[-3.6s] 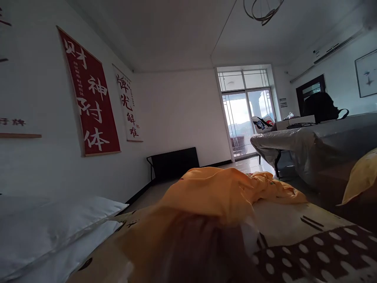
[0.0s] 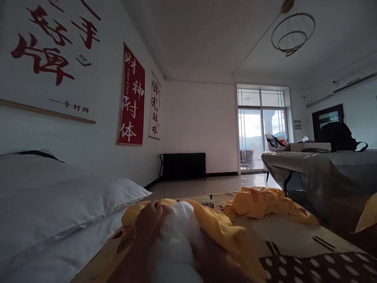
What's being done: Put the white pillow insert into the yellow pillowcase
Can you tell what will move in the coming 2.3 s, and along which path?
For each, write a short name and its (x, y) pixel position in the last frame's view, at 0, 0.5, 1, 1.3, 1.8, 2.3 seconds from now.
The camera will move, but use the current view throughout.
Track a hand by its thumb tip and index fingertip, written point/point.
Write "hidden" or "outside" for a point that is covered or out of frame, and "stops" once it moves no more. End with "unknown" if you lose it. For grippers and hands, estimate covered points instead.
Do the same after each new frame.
yellow pillowcase: (209, 224) (186, 223) (195, 272) (193, 269) outside (204, 239)
white pillow insert: (174, 242) (185, 265) (190, 223) (195, 215) (217, 253) hidden
left hand: (160, 206)/(161, 209) (144, 213)/(148, 212) unknown

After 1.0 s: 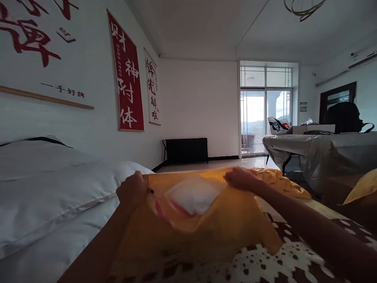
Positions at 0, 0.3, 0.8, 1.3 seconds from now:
yellow pillowcase: (197, 232) (195, 230) (225, 241) (204, 208)
white pillow insert: (191, 197) (196, 190) (216, 219) hidden
right hand: (226, 184)/(229, 186) (227, 173)/(235, 181) (247, 220)/(255, 228) (244, 171)/(246, 176)

